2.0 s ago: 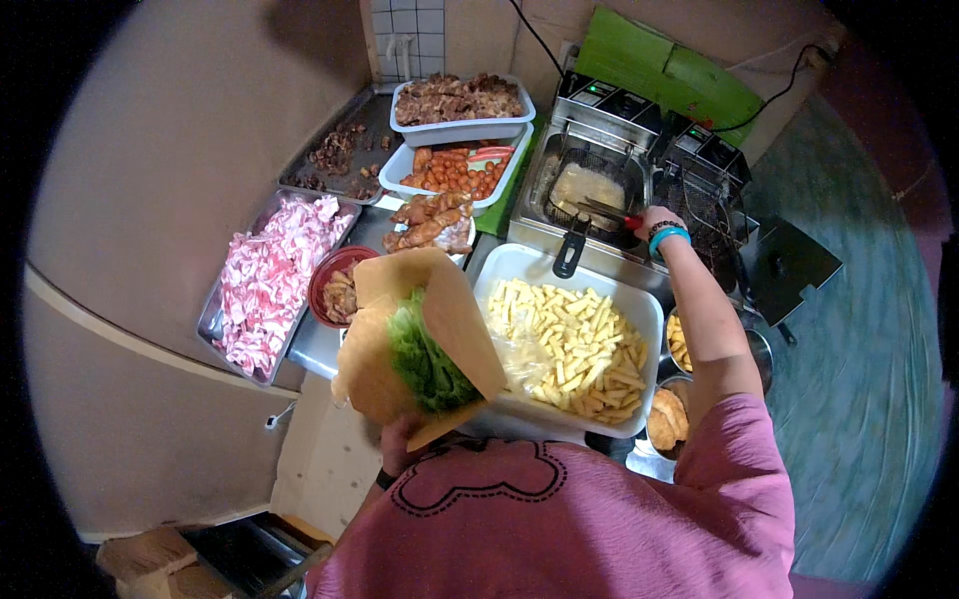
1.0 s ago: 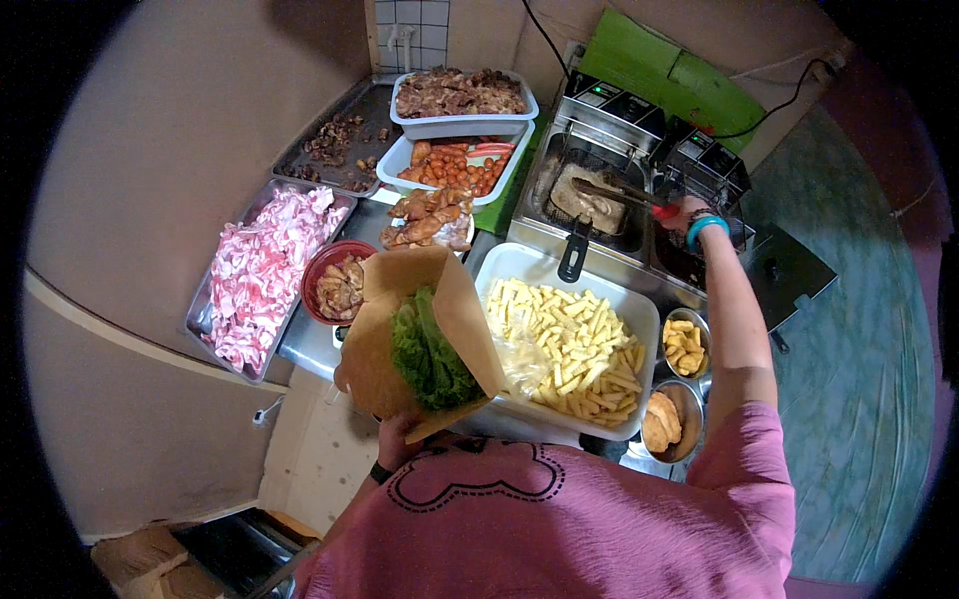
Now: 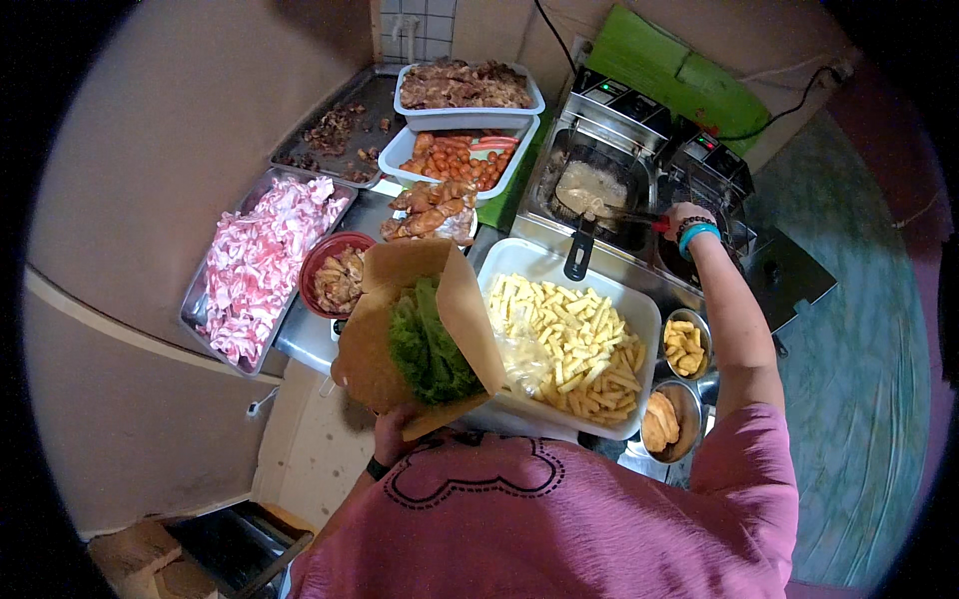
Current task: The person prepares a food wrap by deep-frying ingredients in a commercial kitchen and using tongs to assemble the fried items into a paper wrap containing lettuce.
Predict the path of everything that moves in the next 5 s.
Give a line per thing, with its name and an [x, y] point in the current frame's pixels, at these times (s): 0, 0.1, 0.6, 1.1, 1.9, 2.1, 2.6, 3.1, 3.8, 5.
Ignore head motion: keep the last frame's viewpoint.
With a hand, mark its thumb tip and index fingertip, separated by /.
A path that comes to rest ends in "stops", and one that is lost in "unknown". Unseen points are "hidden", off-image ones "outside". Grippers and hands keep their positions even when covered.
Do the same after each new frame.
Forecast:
metal tongs with red handle: [638, 217] [640, 210] [629, 213] [650, 195] [630, 211] [637, 201] [638, 221] [636, 209] [666, 211] [673, 239]
right hand: [672, 235]/[675, 221] [674, 229]/[676, 215] [649, 234]/[659, 221] [681, 229]/[687, 215] [667, 241]/[670, 229] [673, 237]/[682, 226] [659, 251]/[668, 237] [673, 245]/[678, 229] [689, 254]/[700, 236] [698, 275]/[706, 265]

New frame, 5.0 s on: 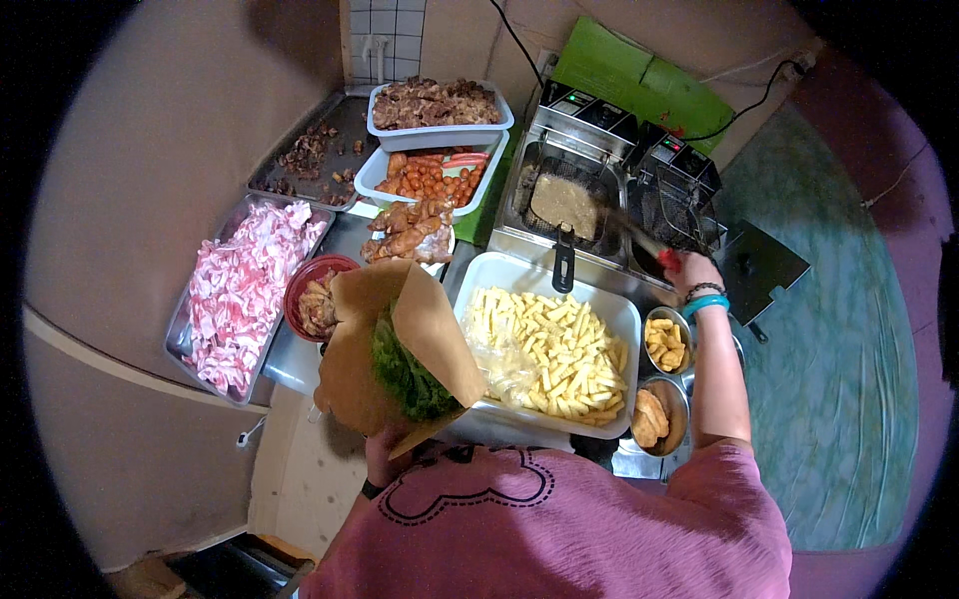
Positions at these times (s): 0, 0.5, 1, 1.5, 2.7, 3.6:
brown paper box with lettuce: [402, 353] [400, 358] [387, 361] [378, 366] [403, 371] [449, 373]
metal tongs with red handle: [646, 241] [694, 226] [700, 241] stops
left hand: [411, 435]/[407, 430] [411, 441]/[409, 436] [404, 441]/[399, 442] [398, 441]/[397, 438] [395, 451]/[395, 441] [403, 425]/[413, 416]
right hand: [672, 273]/[679, 263] [705, 237]/[715, 234] [544, 337]/[548, 332] [535, 353]/[534, 337] [500, 442]/[502, 440] [512, 492]/[516, 497]

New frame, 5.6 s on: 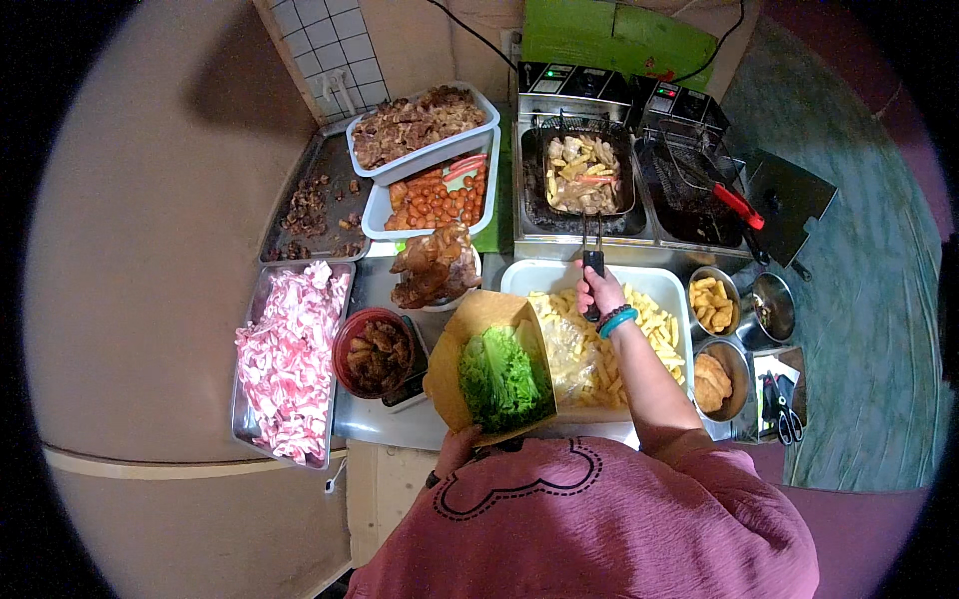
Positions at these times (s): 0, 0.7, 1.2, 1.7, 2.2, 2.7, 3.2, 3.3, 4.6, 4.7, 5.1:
metal tongs with red handle: [725, 193] [725, 193] [705, 172] [720, 158] [595, 193] [620, 175] [613, 192] [617, 180] [624, 178] [601, 178] [593, 195]
wire fryer basket with black handle: [584, 174] [581, 186] [568, 184] stops
right hand: [588, 267]/[581, 263] [597, 251]/[585, 256] [715, 189]/[723, 182] [734, 182]/[747, 170] [613, 210]/[627, 204] [665, 191]/[671, 182] [652, 205]/[651, 196] [666, 195]/[662, 180] [665, 190]/[662, 175] [641, 196]/[645, 182] [624, 204]/[626, 193]

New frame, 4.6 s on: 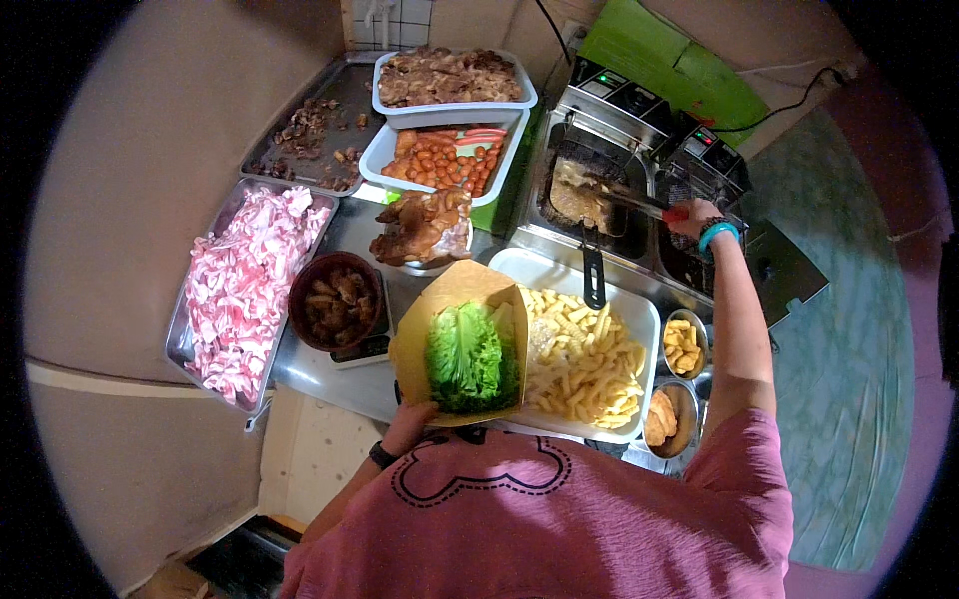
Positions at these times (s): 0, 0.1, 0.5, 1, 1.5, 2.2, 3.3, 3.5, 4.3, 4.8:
metal tongs with red handle: [641, 202] [618, 194] [603, 206] [605, 204] [634, 221] [613, 211] [626, 203] [606, 208] [620, 206] [615, 198]
right hand: [676, 227]/[676, 212] [650, 224]/[657, 213] [629, 226]/[634, 216] [625, 226]/[637, 223] [676, 245]/[675, 221] [637, 235]/[644, 224] [654, 236]/[662, 226] [627, 236]/[645, 232] [653, 237]/[662, 226] [642, 231]/[650, 223]

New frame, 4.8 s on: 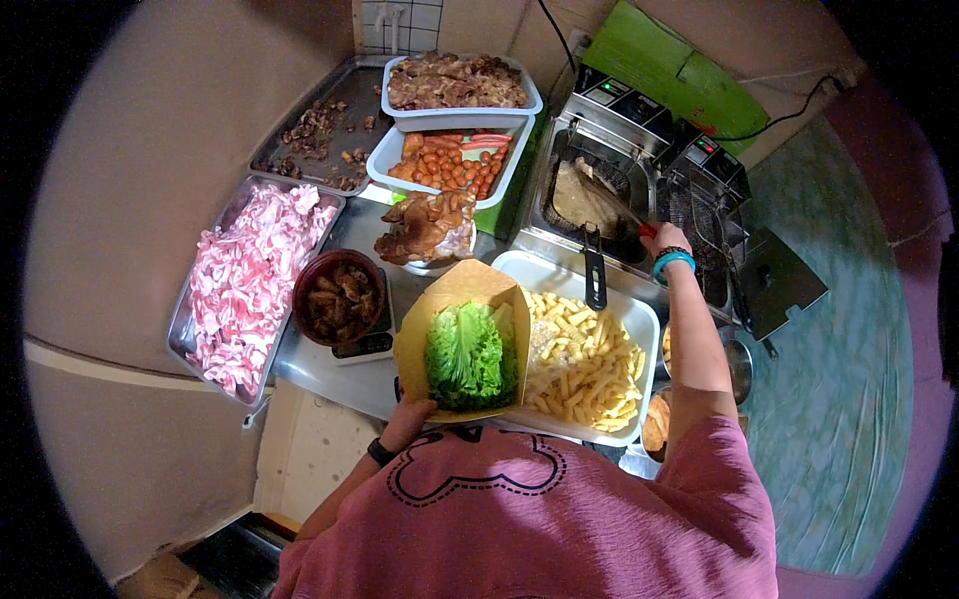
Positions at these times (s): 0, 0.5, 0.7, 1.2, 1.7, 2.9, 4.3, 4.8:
brown paper box with lettuce: [465, 343] [464, 342] [464, 343] [464, 343] [464, 343] [462, 343] [463, 339] [486, 337]
metal tongs with red handle: [617, 204] [635, 206] [623, 206] [601, 205] [630, 207] [665, 216] [730, 239] [732, 256]
left hand: [433, 408]/[437, 397] [434, 409]/[439, 398] [434, 411]/[439, 398] [434, 406]/[436, 402] [434, 409]/[437, 404] [432, 405]/[436, 391] [431, 410]/[430, 404] [444, 386]/[446, 368]
right hand: [644, 237]/[652, 229] [658, 244]/[668, 234] [650, 246]/[661, 238] [625, 236]/[631, 226] [655, 248]/[665, 239] [680, 268]/[694, 254] [743, 267]/[749, 269] [661, 305]/[664, 293]

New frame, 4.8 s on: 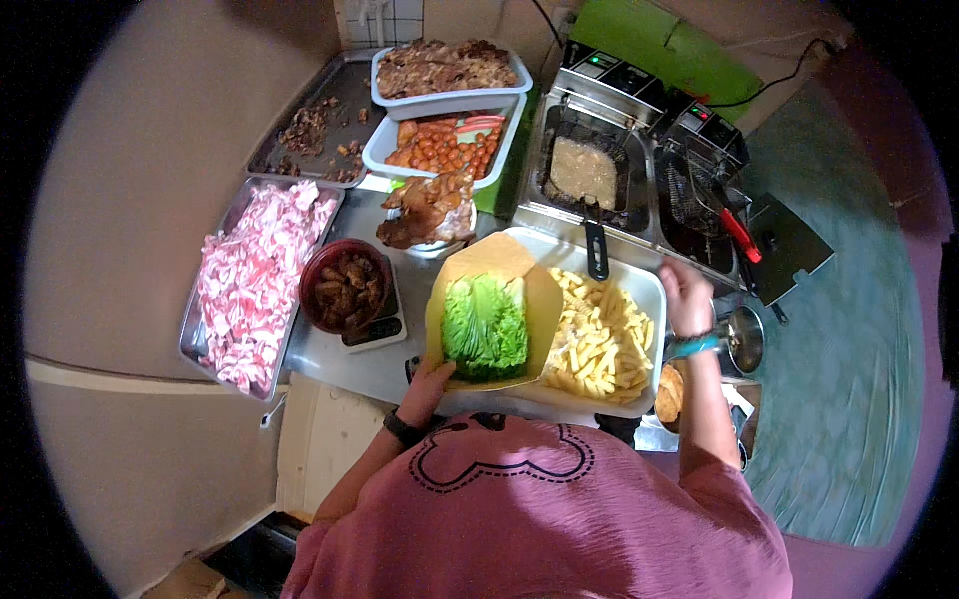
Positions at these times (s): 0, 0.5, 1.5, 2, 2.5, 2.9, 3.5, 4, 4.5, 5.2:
brown paper box with lettuce: [491, 314] [520, 347] outside outside outside outside outside outside outside outside
left hand: [453, 366]/[455, 348] [462, 376]/[459, 348] outside/[500, 591] outside outside outside outside outside outside outside
right hand: [664, 271]/[667, 259] [530, 393]/[544, 372] outside outside outside outside outside outside outside outside

